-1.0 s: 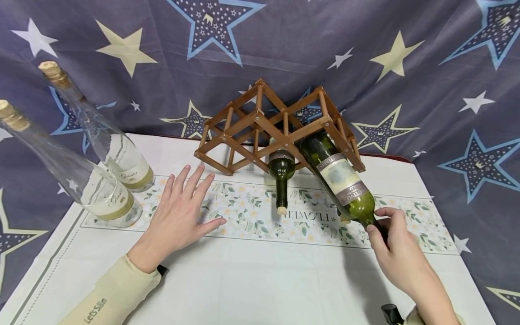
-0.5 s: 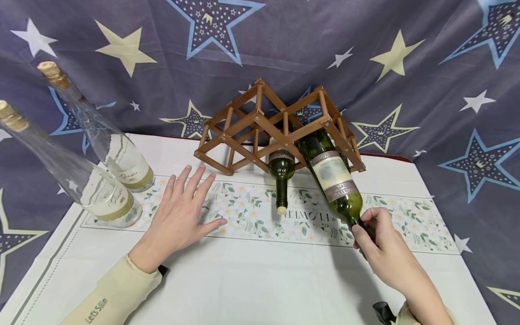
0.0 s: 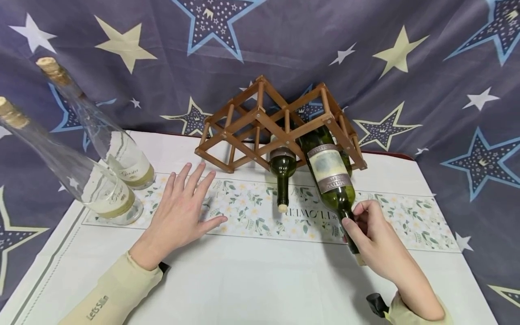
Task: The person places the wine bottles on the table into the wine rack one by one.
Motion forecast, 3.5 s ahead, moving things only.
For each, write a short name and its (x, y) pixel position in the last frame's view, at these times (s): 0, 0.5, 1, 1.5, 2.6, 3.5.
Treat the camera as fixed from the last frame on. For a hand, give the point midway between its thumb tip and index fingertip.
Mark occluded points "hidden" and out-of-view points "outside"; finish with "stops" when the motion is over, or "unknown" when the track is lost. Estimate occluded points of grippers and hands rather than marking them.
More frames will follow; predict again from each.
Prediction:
green wine bottle: (331, 175) (328, 172) (324, 167) (322, 162) (319, 151) (317, 145)
right hand: (341, 216) (335, 213) (330, 204) (325, 195) (320, 175) (318, 167)

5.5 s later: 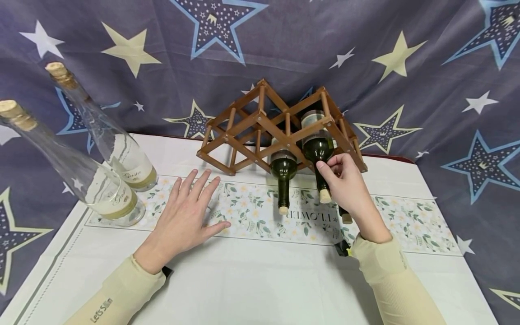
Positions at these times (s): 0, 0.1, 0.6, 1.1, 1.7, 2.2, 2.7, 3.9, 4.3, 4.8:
right hand: (317, 164) (317, 164) (321, 167) (328, 172) (341, 176) (350, 181) (354, 187) (359, 195) stops

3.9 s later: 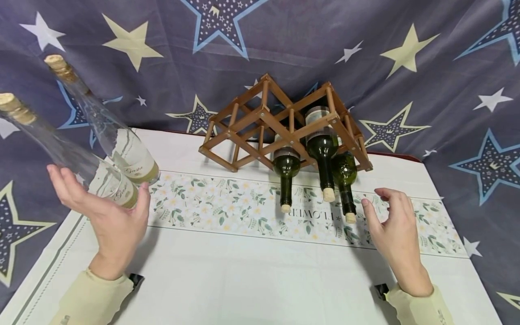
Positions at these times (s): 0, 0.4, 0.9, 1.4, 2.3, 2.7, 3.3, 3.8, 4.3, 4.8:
clear corked wine bottle: (85, 169) (85, 169) (85, 169) (85, 167) (86, 169) (89, 166) (101, 165) (112, 159) (122, 156) (136, 150)
left hand: (106, 177) (95, 177) (89, 174) (90, 171) (93, 171) (97, 170) (111, 165) (123, 162) (135, 158) (149, 152)
right hand: (363, 195) (363, 195) (364, 195) (365, 193) (366, 191) (368, 190) (370, 185) (370, 180) (368, 176) (361, 172)

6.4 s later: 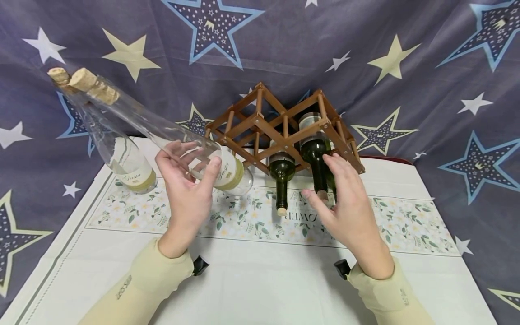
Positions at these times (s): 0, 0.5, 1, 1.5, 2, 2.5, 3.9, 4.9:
clear corked wine bottle: (188, 152) (199, 152) (208, 152) (215, 154) (219, 156) (222, 156) (232, 155) (246, 161)
left hand: (194, 150) (204, 151) (212, 152) (220, 154) (225, 156) (227, 157) (232, 155) (228, 160)
right hand: (307, 173) (290, 177) (277, 178) (267, 180) (265, 181) (265, 181) (277, 175) (290, 173)

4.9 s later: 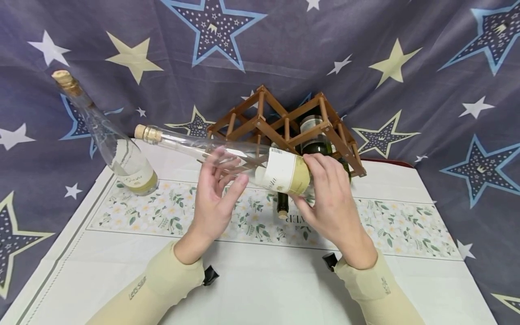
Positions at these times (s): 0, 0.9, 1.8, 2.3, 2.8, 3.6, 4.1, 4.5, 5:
clear corked wine bottle: (248, 163) (258, 167) (267, 169) (268, 174) (263, 179) (261, 183) (259, 183) (256, 184) (252, 185)
left hand: (230, 162) (215, 165) (205, 172) (217, 175) (224, 175) (226, 177) (225, 178) (221, 180) (216, 182)
right hand: (292, 175) (304, 175) (314, 178) (313, 181) (309, 182) (308, 183) (306, 182) (304, 184) (301, 185)

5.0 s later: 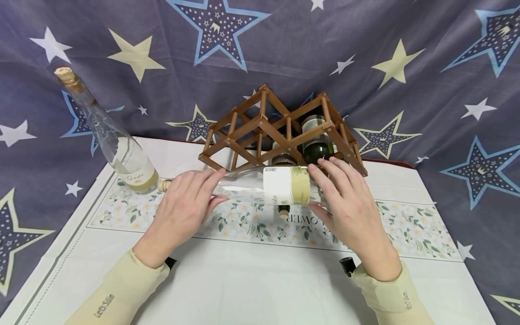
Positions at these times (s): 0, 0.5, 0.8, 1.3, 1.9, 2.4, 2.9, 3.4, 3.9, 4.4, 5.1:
clear corked wine bottle: (254, 185) (249, 185) (244, 186) (237, 185) (227, 186) (217, 189) (205, 191) (194, 194) (186, 194) stops
left hand: (219, 182) (213, 184) (209, 184) (203, 186) (194, 190) (186, 194) (173, 199) (165, 202) (159, 204) (157, 207) (159, 208)
right hand: (303, 185) (302, 186) (305, 186) (312, 185) (323, 189) (331, 193) (341, 197) (348, 200) (354, 203) stops

